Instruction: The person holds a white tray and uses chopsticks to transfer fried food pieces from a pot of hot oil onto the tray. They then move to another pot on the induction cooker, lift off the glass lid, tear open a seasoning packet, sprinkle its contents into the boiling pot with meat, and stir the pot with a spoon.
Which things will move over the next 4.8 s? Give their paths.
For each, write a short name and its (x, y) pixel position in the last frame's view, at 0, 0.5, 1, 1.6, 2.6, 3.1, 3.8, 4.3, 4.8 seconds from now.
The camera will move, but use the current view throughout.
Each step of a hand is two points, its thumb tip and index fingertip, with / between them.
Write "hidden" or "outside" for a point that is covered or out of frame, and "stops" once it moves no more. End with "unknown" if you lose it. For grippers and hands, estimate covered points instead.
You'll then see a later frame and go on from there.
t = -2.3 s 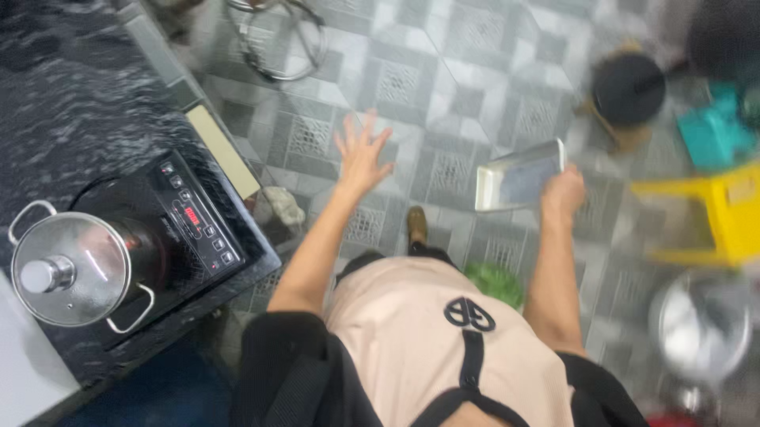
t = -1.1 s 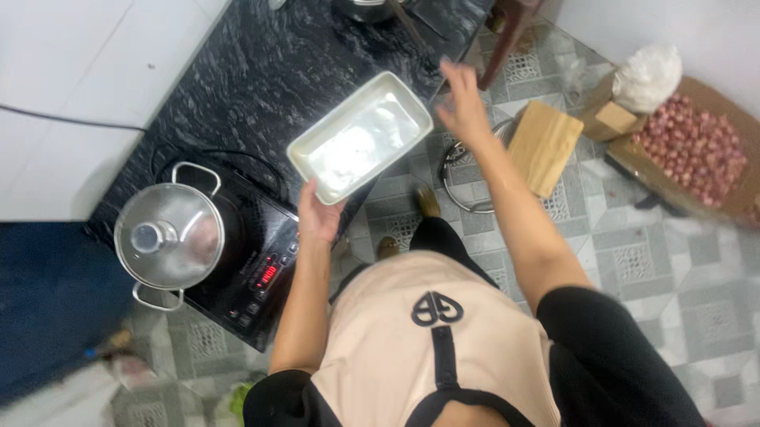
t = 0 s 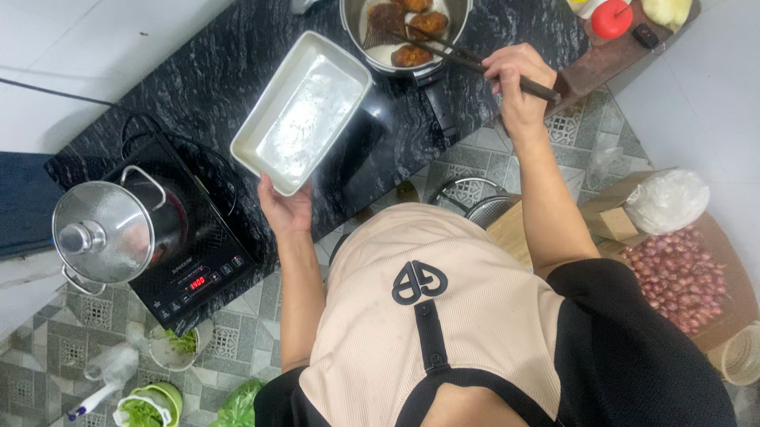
white rectangular tray: (300, 113) (295, 118) (287, 132) (288, 131) (288, 131) (302, 87) (339, 61) (343, 60) (344, 68)
long dark chopsticks: (475, 62) (468, 27) (494, 8) (487, 55) (472, 56) (548, 50) (536, 53) (485, 101) (532, 123)
fried fish tail piece: (385, 21) (385, 21) (385, 21) (385, 21) (382, 13) (379, 14) (373, 16) (319, 33) (360, 37)
left hand: (263, 176)/(270, 158) (259, 180)/(267, 163) (255, 192)/(263, 176) (254, 190)/(262, 174) (253, 190)/(262, 174) (271, 137)/(262, 122) (305, 112)/(287, 92) (308, 112)/(297, 95) (305, 120)/(293, 99)
right hand: (503, 61)/(488, 73) (494, 5)/(478, 21) outside (542, 26)/(512, 49) (547, 45)/(515, 59) (624, 45)/(584, 61) (653, 38)/(605, 66) (496, 135)/(502, 118) (603, 152)/(561, 142)

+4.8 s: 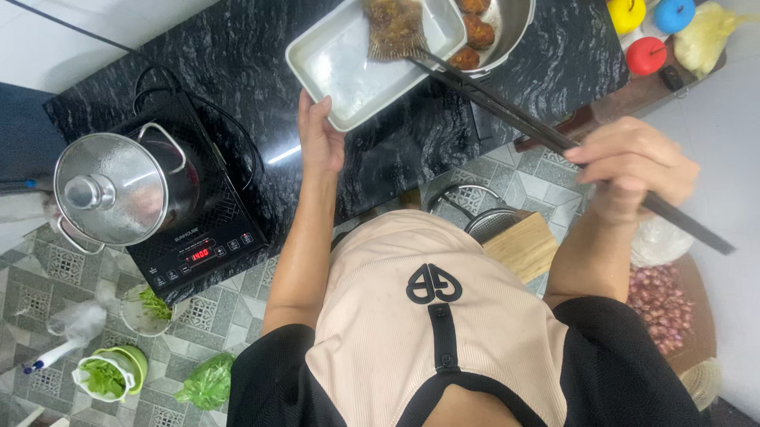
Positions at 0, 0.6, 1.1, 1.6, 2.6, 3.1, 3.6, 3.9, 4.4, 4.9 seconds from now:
white rectangular tray: (373, 56) (353, 60) (322, 64) (314, 69) (349, 51) (363, 47) (355, 50) (351, 41) (366, 32) (346, 44)
long dark chopsticks: (570, 148) (565, 61) (516, 46) (537, 44) (572, 39) (566, 60) (565, 31) (565, 55) (552, 100) (621, 27)
fried fish tail piece: (394, 27) (377, 34) (341, 50) (332, 56) (367, 38) (370, 27) (373, 15) (375, 7) (392, 8) (373, 20)
fried fish steak: (473, 4) (473, 4) (473, 4) (454, 4) (427, 5) (398, 22) (386, 30) (373, 40) (345, 59) (343, 57)
left hand: (327, 102)/(314, 77) (312, 114)/(297, 85) (291, 125)/(274, 102) (283, 131)/(269, 109) (314, 106)/(297, 82) (323, 97)/(310, 77) (311, 99)/(303, 73) (310, 89)/(299, 66) (318, 83)/(308, 58) (312, 94)/(293, 66)
right hand: (637, 189)/(589, 171) (635, 70)/(594, 71) (533, 43)/(523, 51) unknown

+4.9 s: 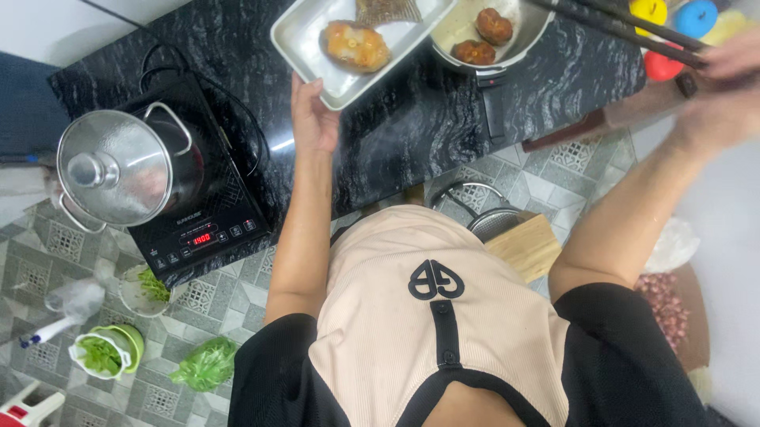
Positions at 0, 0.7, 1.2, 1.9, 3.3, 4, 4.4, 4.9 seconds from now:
white rectangular tray: (359, 33) (339, 44) (337, 41) (330, 44) (403, 55) (410, 53) (369, 60) (329, 58)
long dark chopsticks: (641, 31) (527, 79) (505, 87) (590, 44) (585, 29) (571, 28) (629, 61) (503, 52)
fried fish tail piece: (387, 9) (361, 22) (357, 14) (349, 22) (440, 26) (447, 31) (408, 36) (361, 27)
fried fish steak: (355, 46) (336, 66) (333, 66) (325, 72) (393, 76) (399, 82) (363, 81) (326, 85)
fried fish steak: (494, 26) (494, 26) (492, 28) (464, 5) (397, 36) (383, 47) (350, 45) (309, 50)
left hand: (321, 82)/(303, 52) (305, 101)/(291, 74) (304, 100)/(290, 75) (297, 103)/(286, 83) (354, 103)/(344, 75) (355, 101)/(351, 72) (326, 108)/(318, 79) (292, 117)/(283, 89)
right hand: (752, 51)/(696, 66) (508, 95)/(527, 88) (485, 106)/(504, 102) (695, 28)/(651, 41) outside/(685, 28) outside/(690, 63) outside/(707, 85) (533, 54)/(540, 52)

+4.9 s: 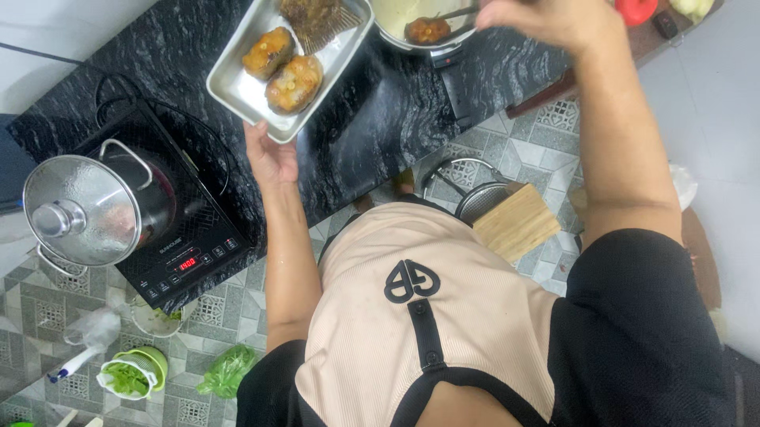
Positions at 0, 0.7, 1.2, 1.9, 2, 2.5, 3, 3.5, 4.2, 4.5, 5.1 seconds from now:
white rectangular tray: (290, 57) (287, 53) (280, 53) (276, 56) (277, 56) (292, 43) (348, 31) (349, 42) (319, 59) (262, 67) (257, 48)
long dark chopsticks: (465, 21) (488, 47) (475, 61) outside outside (586, 11) (610, 13) (589, 9) (618, 20) (647, 72) (548, 91)
fried fish tail piece: (317, 18) (311, 14) (306, 17) (302, 24) (302, 24) (322, 11) outside (365, 5) (341, 8) (271, 29) (268, 10)
fried fish steak: (293, 84) (291, 83) (286, 86) (281, 92) (282, 92) (296, 79) (344, 58) (342, 67) (315, 86) (270, 98) (263, 78)
fried fish steak: (267, 52) (264, 54) (259, 57) (257, 62) (256, 63) (274, 48) (328, 21) (327, 28) (296, 51) (247, 76) (243, 54)
fried fish steak: (426, 31) outside outside outside outside outside outside (396, 6) (344, 35) (280, 53) (275, 35)
left hand: (263, 124)/(251, 96) (258, 127)/(249, 103) (252, 125)/(247, 102) (250, 128)/(245, 106) (248, 129)/(245, 106) (270, 112)/(261, 87) (312, 84)/(304, 55) (314, 93)/(308, 61) (296, 113)/(288, 87) (257, 117)/(249, 100) (235, 75)/(236, 71)
right hand: (497, 18)/(505, 15) (475, 75)/(495, 57) (460, 109)/(481, 87) outside outside outside/(659, 13) outside/(681, 21) outside/(699, 25) outside/(692, 52) (746, 91)/(690, 93) (603, 108)/(566, 114)

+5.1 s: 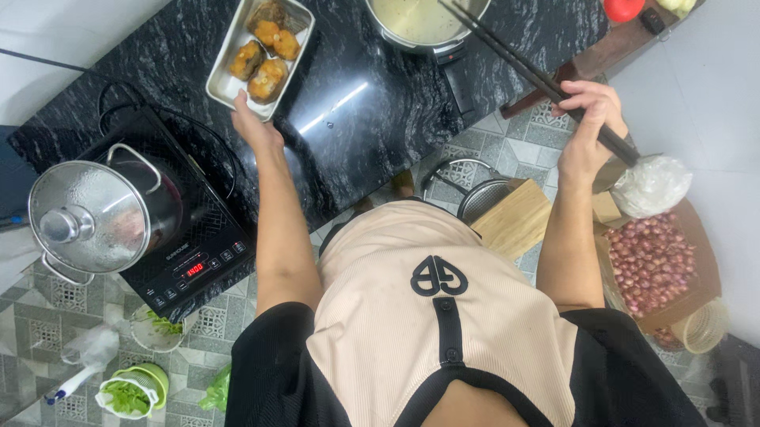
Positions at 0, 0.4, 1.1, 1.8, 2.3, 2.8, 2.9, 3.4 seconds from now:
long dark chopsticks: (546, 85) (551, 84) (563, 113) (580, 111) (543, 30) outside outside outside
steel pot with black handle: (427, 14) (427, 14) (442, 1) outside outside stops
left hand: (234, 82)/(234, 79) (360, 96)/(336, 72) (462, 91)/(454, 95) outside outside (356, 152)/(360, 134) (340, 159)/(343, 141) (323, 163)/(321, 140)
right hand: (601, 98)/(565, 107) (614, 102)/(574, 107) (641, 157)/(596, 154) (662, 174)/(617, 165) (585, 48)/(565, 50) outside outside outside

